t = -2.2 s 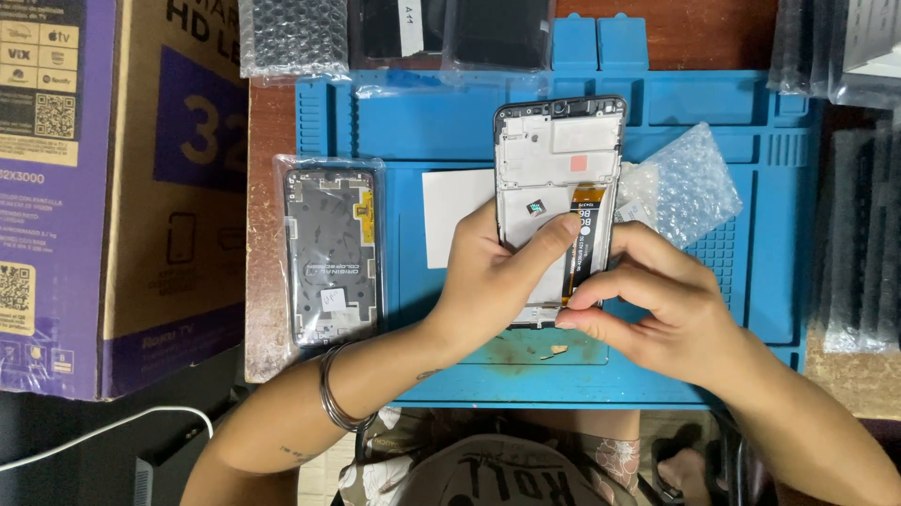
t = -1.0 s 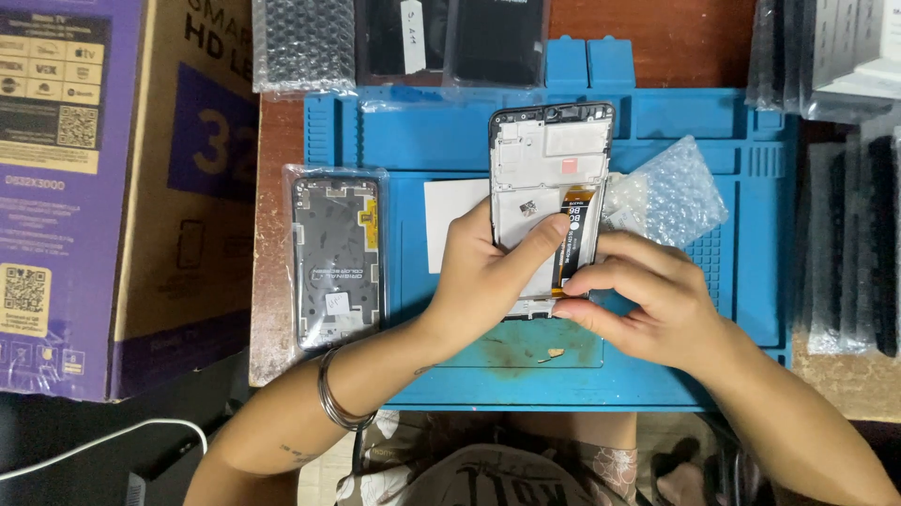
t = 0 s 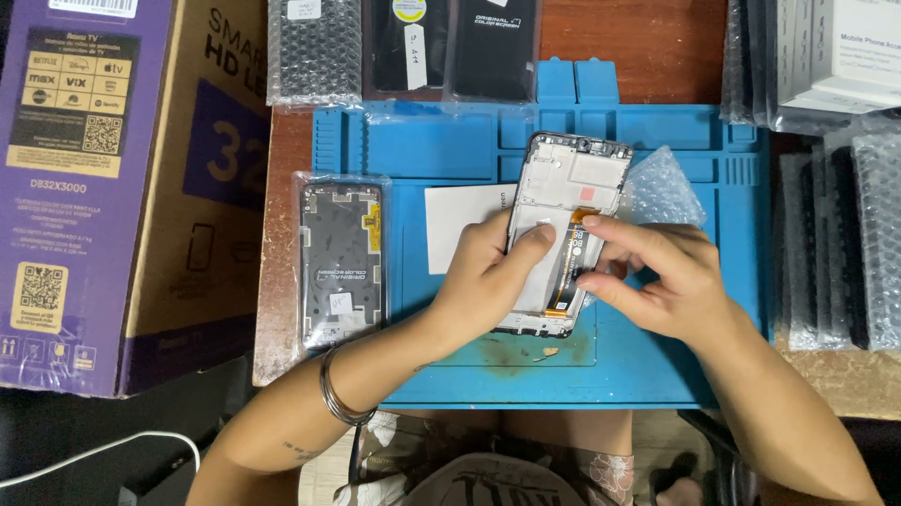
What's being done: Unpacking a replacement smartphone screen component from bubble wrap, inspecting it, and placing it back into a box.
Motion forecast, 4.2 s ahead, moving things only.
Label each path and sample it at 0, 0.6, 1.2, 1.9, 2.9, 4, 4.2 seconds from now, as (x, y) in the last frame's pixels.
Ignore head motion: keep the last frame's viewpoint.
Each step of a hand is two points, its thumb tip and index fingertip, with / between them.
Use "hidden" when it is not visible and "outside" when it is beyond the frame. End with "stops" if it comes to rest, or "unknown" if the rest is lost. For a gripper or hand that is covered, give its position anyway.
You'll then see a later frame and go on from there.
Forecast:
phone screen with silver back and flex cable: (562, 235) (577, 245) stops
left hand: (557, 225)/(542, 253) (542, 251)/(543, 261) (540, 257)/(536, 269) (540, 255)/(544, 264) (540, 234)/(532, 268) (570, 261)/(579, 228) (568, 267)/(559, 251)
right hand: (583, 270)/(590, 215) (579, 298)/(608, 251) (579, 298)/(608, 251) (580, 298)/(605, 251) (581, 294)/(607, 246) (584, 299)/(613, 242) (609, 287)/(640, 228)

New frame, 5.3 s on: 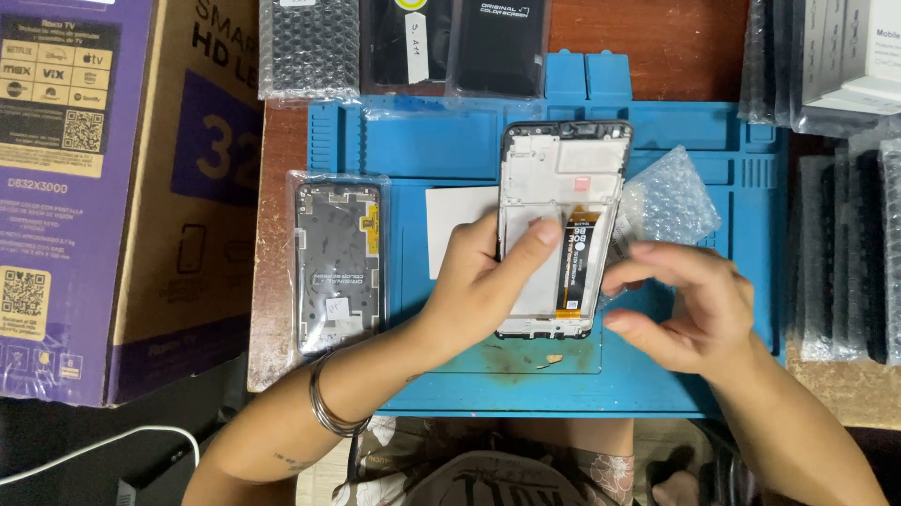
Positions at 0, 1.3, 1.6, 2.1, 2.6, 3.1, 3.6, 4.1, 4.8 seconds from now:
phone screen with silver back and flex cable: (559, 229) (552, 237) (588, 266) (600, 268) (604, 269) (604, 269) (605, 269) (601, 268) (566, 224)
left hand: (548, 229)/(566, 209) (556, 248)/(566, 210) (587, 273)/(598, 242) (597, 282)/(600, 267) (597, 283)/(603, 262) (596, 283)/(601, 265) (599, 285)/(605, 255) (601, 282)/(613, 246) (599, 262)/(564, 185)
right hand: (606, 321)/(639, 249) (558, 378)/(569, 306) (563, 345)/(638, 211) (563, 330)/(645, 227) (568, 330)/(654, 229) (570, 332)/(654, 227) (573, 356)/(657, 230) (577, 354)/(663, 232) (608, 271)/(640, 277)

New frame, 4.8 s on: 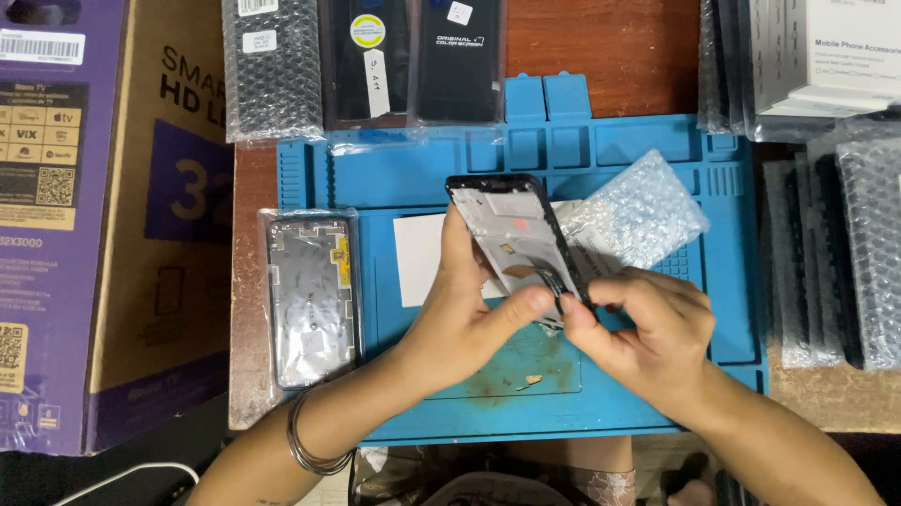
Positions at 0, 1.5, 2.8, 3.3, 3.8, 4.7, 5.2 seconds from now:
phone screen with silver back and flex cable: (518, 253) (336, 262) (399, 267) (428, 261) (493, 236) (504, 250) (519, 253)
bubble wrap sleeve with white label: (631, 218) (555, 155) (658, 163) (617, 226) (622, 213) (582, 257) (599, 248)
left hand: (544, 292)/(512, 215) (338, 281)/(368, 166) (393, 278)/(434, 173) (348, 211)/(481, 171) (386, 233)/(477, 157) (495, 244)/(492, 214) (491, 258)/(495, 215)
right hand: (565, 296)/(597, 300) (838, 126)/(756, 81) (697, 288)/(722, 252) (672, 206)/(698, 162) (673, 189)/(699, 153) (581, 214)/(584, 172) (594, 211)/(622, 157)

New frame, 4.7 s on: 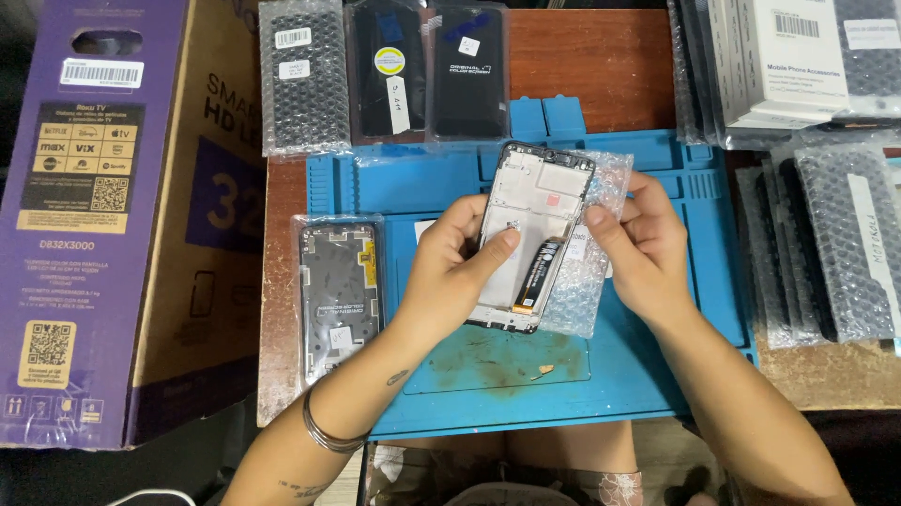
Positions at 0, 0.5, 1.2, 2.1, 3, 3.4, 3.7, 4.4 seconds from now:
phone screen with silver back and flex cable: (528, 236) (543, 236) (520, 258) (527, 269) (426, 95) (657, 63) (683, 92) (674, 178)
bubble wrap sleeve with white label: (591, 246) (606, 238) (574, 272) (699, 139) (592, 243) (595, 254) (602, 252) (644, 229)
left hand: (520, 231)/(516, 206) (519, 241)/(520, 205) (568, 300)/(477, 177) (525, 249)/(536, 216) (424, 117)/(392, 99) (633, 87)/(596, 57) (675, 102)/(638, 80) (677, 174)/(665, 131)
right hand: (592, 205)/(593, 169) (603, 203)/(623, 156) (555, 246)/(578, 172) (746, 130)/(762, 142) (607, 243)/(625, 220) (612, 261)/(639, 216) (624, 244)/(646, 209) (670, 213)/(697, 195)

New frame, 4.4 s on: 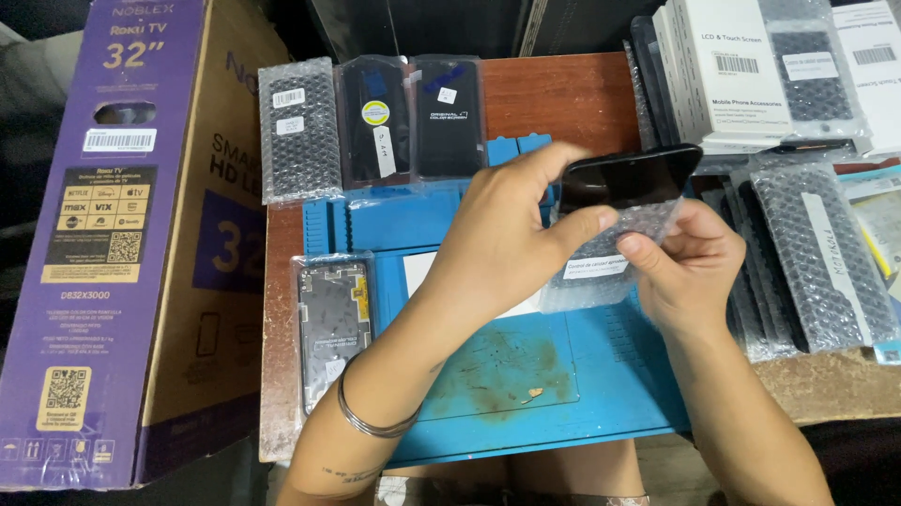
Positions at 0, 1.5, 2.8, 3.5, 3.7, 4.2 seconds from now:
phone screen with silver back and flex cable: (619, 211) hidden hidden hidden hidden (422, 116)
bubble wrap sleeve with white label: (605, 256) (674, 272) (641, 244) (599, 240) (587, 239) (422, 116)
bagged black screen with white lettering: (448, 118) (448, 118) (459, 105) (479, 122) (483, 124) hidden
left hand: (609, 211)/(598, 173) (682, 313)/(690, 280) (574, 267)/(623, 250) (601, 301)/(606, 293) (560, 265)/(586, 240) (365, 57)/(346, 12)
right hand: (626, 240)/(650, 222) (719, 262)/(717, 277) (458, 188)/(436, 120) (517, 186)/(499, 173) (544, 203)/(506, 178) (450, 132)/(456, 74)

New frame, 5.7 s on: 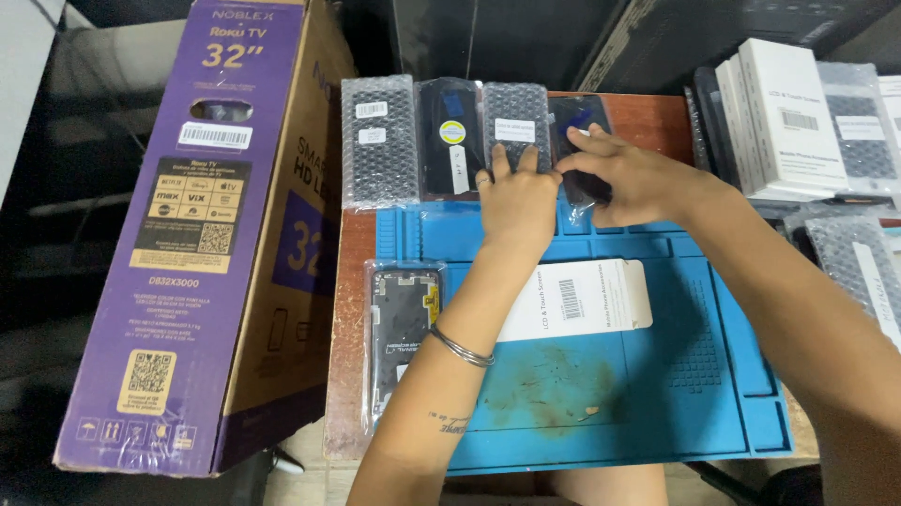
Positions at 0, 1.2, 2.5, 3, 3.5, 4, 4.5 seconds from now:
bagged screen with gray back and yellow tape: (403, 335) (529, 354) (389, 289) stops
bagged black screen with white lettering: (581, 148) (605, 159) (605, 159) (605, 159) (605, 159) (592, 154) (596, 157)
white LCD screen box: (570, 299) (570, 299) (570, 299) (570, 293) (582, 296) (593, 284) (594, 274)
left hand: (548, 197)/(557, 179) (541, 316)/(534, 269) (383, 252)/(357, 240) (549, 376)/(542, 273) (556, 367)/(542, 276) (561, 358)/(539, 270) (562, 351)/(532, 265)
right hand: (604, 212)/(558, 166) (632, 295)/(621, 286) (639, 249)/(642, 239) (636, 346)/(619, 270) (648, 274)/(642, 235) (580, 156)/(620, 137) (529, 164)/(522, 69)

